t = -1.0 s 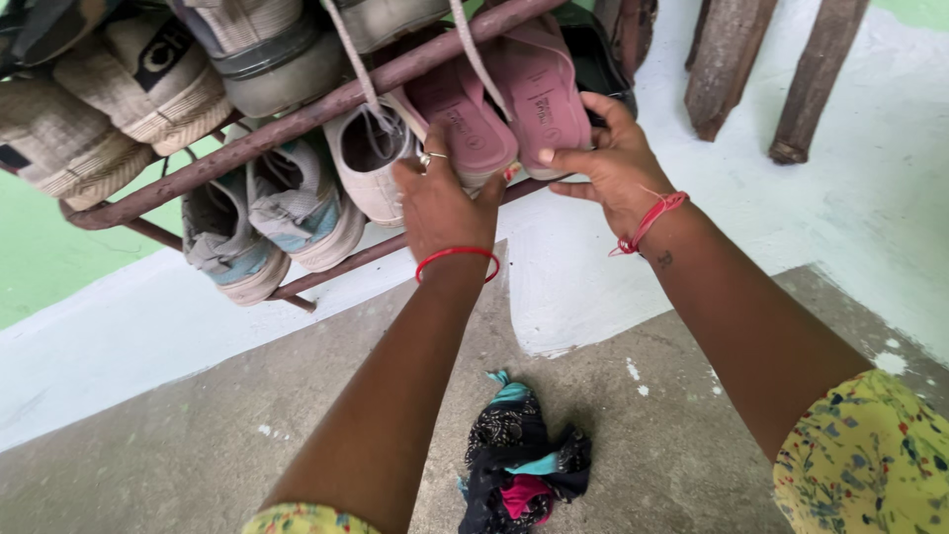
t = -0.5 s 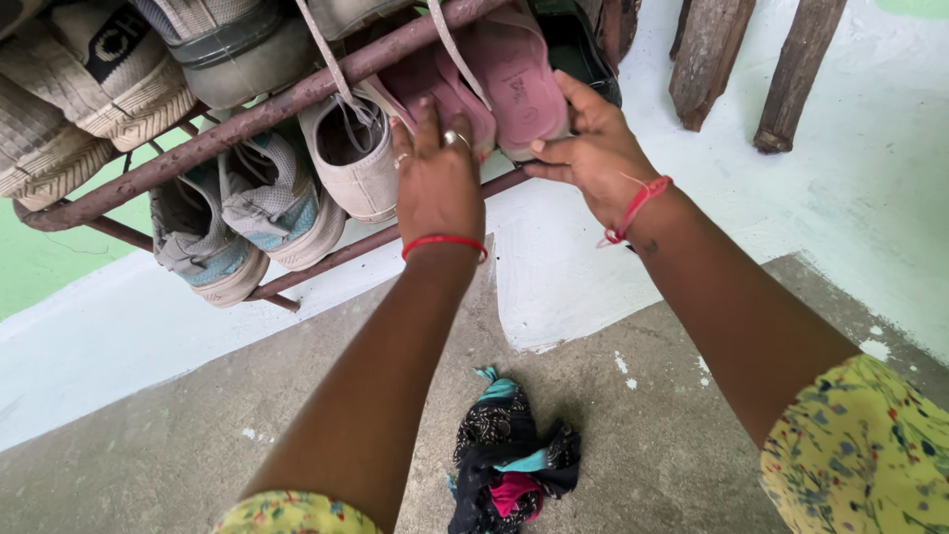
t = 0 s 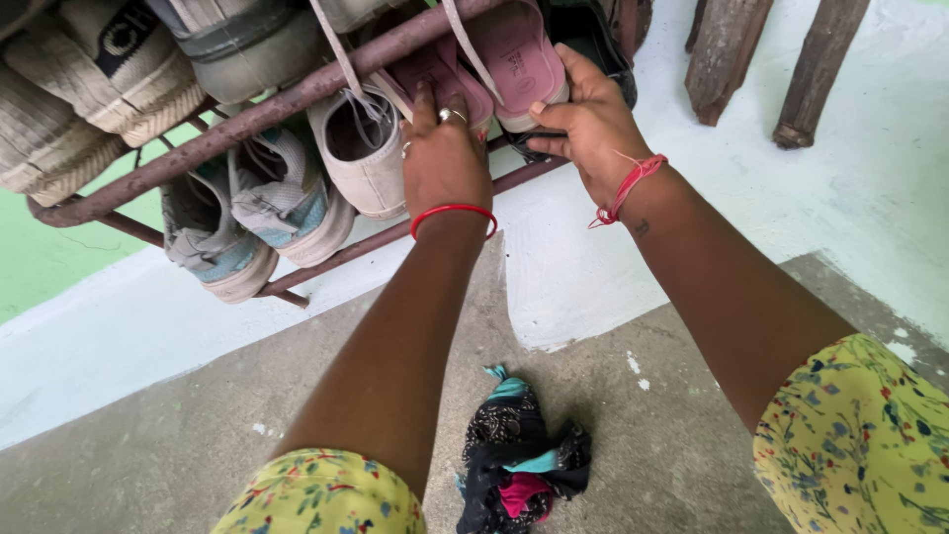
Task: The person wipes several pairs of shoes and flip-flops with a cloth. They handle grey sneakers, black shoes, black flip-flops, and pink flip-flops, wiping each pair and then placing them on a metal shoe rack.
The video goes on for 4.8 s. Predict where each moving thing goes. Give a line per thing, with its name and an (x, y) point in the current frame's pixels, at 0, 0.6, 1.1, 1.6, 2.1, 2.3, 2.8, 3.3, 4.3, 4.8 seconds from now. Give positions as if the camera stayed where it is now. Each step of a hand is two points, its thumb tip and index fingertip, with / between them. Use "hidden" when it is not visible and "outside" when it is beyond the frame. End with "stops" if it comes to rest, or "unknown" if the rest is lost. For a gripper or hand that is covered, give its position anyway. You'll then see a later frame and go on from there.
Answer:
pink flip-flop: (430, 74) (483, 39) (473, 26) (438, 9) hidden hidden hidden hidden hidden hidden
pink flip-flop: (515, 59) (552, 23) (544, 10) outside outside stops
left hand: (471, 137)/(454, 100) (490, 135)/(465, 87) (483, 157)/(461, 94) (492, 187)/(464, 84) (417, 175)/(366, 48) (330, 156)/outside outside unknown
right hand: (535, 108)/(552, 48) (541, 114)/(556, 60) (541, 116)/(564, 61) (525, 153)/(543, 68) (480, 113)/(482, 29) (391, 81)/outside outside unknown

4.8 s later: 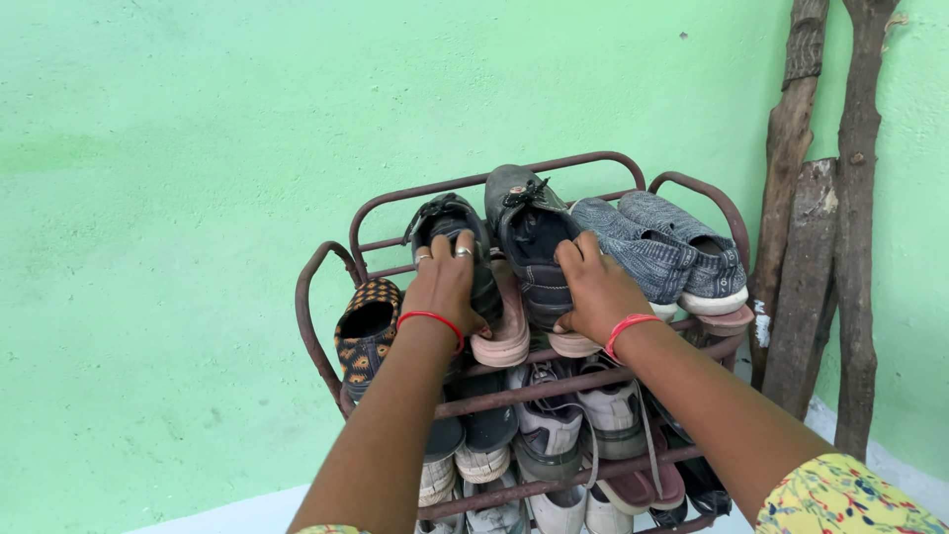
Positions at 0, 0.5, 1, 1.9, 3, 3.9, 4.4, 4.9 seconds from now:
left hand: (482, 334)/(468, 238) (485, 348)/(453, 249) (486, 342)/(444, 239) (470, 348)/(468, 265) (478, 419)/(486, 350) (447, 444)/(442, 425) (472, 451)/(470, 424) (588, 457)/(570, 431)
right hand: (559, 332)/(563, 263) (563, 331)/(564, 264) (566, 333)/(553, 245) (559, 324)/(562, 231) (573, 382)/(566, 324) (497, 452)/(488, 407) (540, 439)/(532, 419) (610, 437)/(609, 400)

